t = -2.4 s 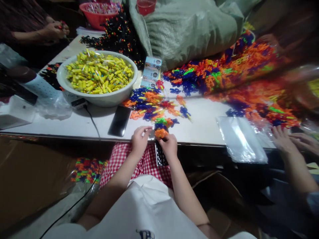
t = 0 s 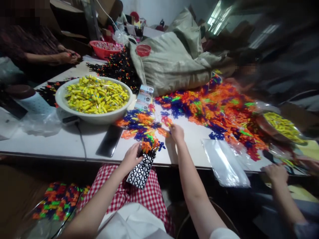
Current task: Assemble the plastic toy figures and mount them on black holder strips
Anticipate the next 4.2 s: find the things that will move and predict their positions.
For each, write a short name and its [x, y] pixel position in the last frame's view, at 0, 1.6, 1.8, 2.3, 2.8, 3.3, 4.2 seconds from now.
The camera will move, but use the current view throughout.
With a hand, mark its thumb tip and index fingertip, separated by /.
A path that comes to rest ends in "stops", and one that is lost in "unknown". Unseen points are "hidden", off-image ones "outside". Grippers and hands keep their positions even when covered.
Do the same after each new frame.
black lattice holder strip with toy figures: [142, 167] [140, 169] [140, 170] [140, 170] [138, 169] [144, 173] [146, 174]
red toy figure with yellow peg: [167, 121] [156, 148] [157, 148] [155, 146] [154, 146] [156, 147] [155, 148]
right hand: [170, 126]/[170, 127] [150, 152]/[153, 154] [150, 152]/[152, 154] [149, 150]/[150, 153] [148, 150]/[150, 154] [149, 154]/[152, 156] [149, 155]/[151, 156]

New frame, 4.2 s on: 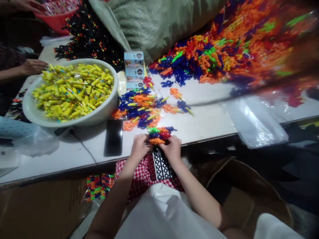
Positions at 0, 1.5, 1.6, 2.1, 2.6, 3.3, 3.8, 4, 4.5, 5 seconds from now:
black lattice holder strip with toy figures: [162, 161] [163, 157] [163, 157] [157, 153] [158, 147] hidden hidden hidden hidden hidden
left hand: [148, 143]/[150, 142] [167, 132]/[164, 126] [163, 132]/[164, 128] [164, 127]/[164, 130] [164, 129]/[164, 125] stops
right hand: [160, 141]/[162, 141] [179, 130]/[173, 123] [176, 128]/[172, 122] [167, 129]/[165, 126] [167, 128]/[164, 125] [166, 127]/[164, 126] [165, 127]/[163, 126] [166, 126]/[163, 125] [165, 126]/[165, 127] [166, 126]/[166, 125]

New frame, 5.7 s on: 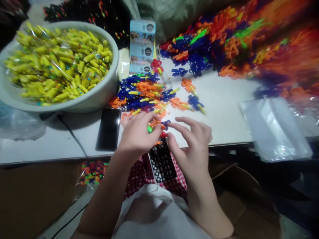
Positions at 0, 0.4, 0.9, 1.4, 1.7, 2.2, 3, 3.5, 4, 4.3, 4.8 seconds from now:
black lattice holder strip with toy figures: [161, 159] [167, 146] [177, 135] [178, 133] [180, 130] [179, 130] [182, 134] [182, 134] [183, 134] [182, 136] [170, 136]
red toy figure with yellow peg: [163, 135] [165, 141] [164, 129] [164, 127] [165, 126] [165, 125] [165, 126] [164, 127] [164, 126] [165, 127] [157, 121]
left hand: [157, 124]/[159, 122] [154, 130]/[153, 129] [156, 130]/[159, 126] [157, 129]/[160, 126] [157, 129]/[160, 126] [157, 130]/[159, 127] [157, 127]/[160, 127] [155, 129]/[160, 126] [155, 129]/[160, 127] [153, 129]/[162, 124] [139, 146]/[137, 134]
right hand: [170, 134]/[165, 125] [159, 137]/[155, 131] [162, 129]/[163, 117] [161, 130]/[164, 116] [159, 130]/[163, 119] [158, 129]/[163, 119] [157, 128]/[163, 118] [158, 130]/[164, 121] [158, 129]/[165, 122] [159, 128]/[166, 122] [176, 139]/[179, 129]

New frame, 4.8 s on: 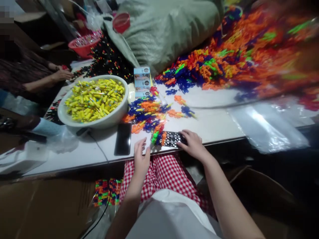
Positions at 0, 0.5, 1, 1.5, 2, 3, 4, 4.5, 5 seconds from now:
black lattice holder strip with toy figures: [172, 139] [164, 152] [160, 156] [160, 155] [160, 155] [157, 155] [157, 155] [158, 157] [159, 157]
orange toy figure with yellow peg: [150, 107] [150, 107] [150, 107] [150, 107] [148, 108] [168, 144] [178, 147] [180, 131] [169, 134]
left hand: [148, 146]/[145, 137] [162, 155]/[150, 147] [154, 155]/[151, 146] [154, 155]/[151, 147] [153, 154]/[151, 146] [159, 161]/[161, 165] [166, 163]/[167, 172] [163, 132]/[163, 129] [162, 130]/[162, 130]
right hand: [177, 140]/[178, 132] [171, 144]/[171, 138] [156, 123]/[158, 125] [154, 126]/[158, 128] [151, 108]/[151, 105] [163, 157]/[164, 150] [170, 165]/[164, 161] [173, 139]/[171, 139] [167, 138]/[166, 142]

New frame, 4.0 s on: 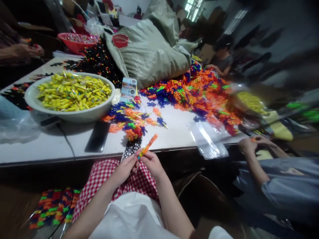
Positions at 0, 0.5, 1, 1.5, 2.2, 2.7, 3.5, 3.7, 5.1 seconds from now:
black lattice holder strip with toy figures: [132, 149] [131, 154] [132, 154] [132, 155] [132, 155] [132, 155] [127, 156] [127, 156] [128, 159]
orange toy figure with yellow peg: [149, 144] [153, 135] [144, 137] [142, 135] [144, 134] [144, 133] [144, 137] [145, 137] hidden
left hand: [137, 156]/[137, 166] [139, 131]/[139, 130] [139, 130]/[139, 130] [138, 130]/[137, 132] [136, 130]/[136, 132] [137, 130]/[136, 132] [137, 130]/[135, 132] [137, 130]/[136, 132] [147, 129]/[151, 128]
right hand: [140, 156]/[136, 154] [146, 141]/[145, 141] [142, 140]/[141, 143] [141, 139]/[139, 141] [140, 139]/[140, 140] [140, 138]/[141, 140] [140, 140]/[141, 142] stops

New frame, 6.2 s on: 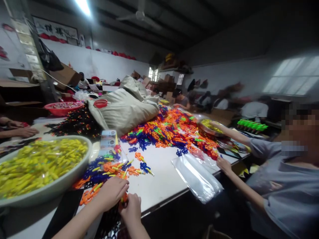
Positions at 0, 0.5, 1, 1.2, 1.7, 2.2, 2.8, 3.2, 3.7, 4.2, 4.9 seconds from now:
green toy figure: hidden hidden [155, 129] [156, 123] [32, 217] outside [36, 220] [71, 213] [82, 209] [79, 228] [129, 196]
yellow plastic peg: hidden hidden hidden hidden hidden hidden [73, 204] [91, 204] [98, 205] outside [127, 209]
right hand: [124, 205]/[123, 204] [156, 140]/[153, 139] [156, 130]/[156, 131] [155, 128]/[156, 127] [54, 227]/outside [40, 169]/[50, 169] [79, 200]/[77, 198] [96, 200]/[94, 198] [104, 203]/[104, 201] outside/[89, 236] [124, 206]/[127, 203]

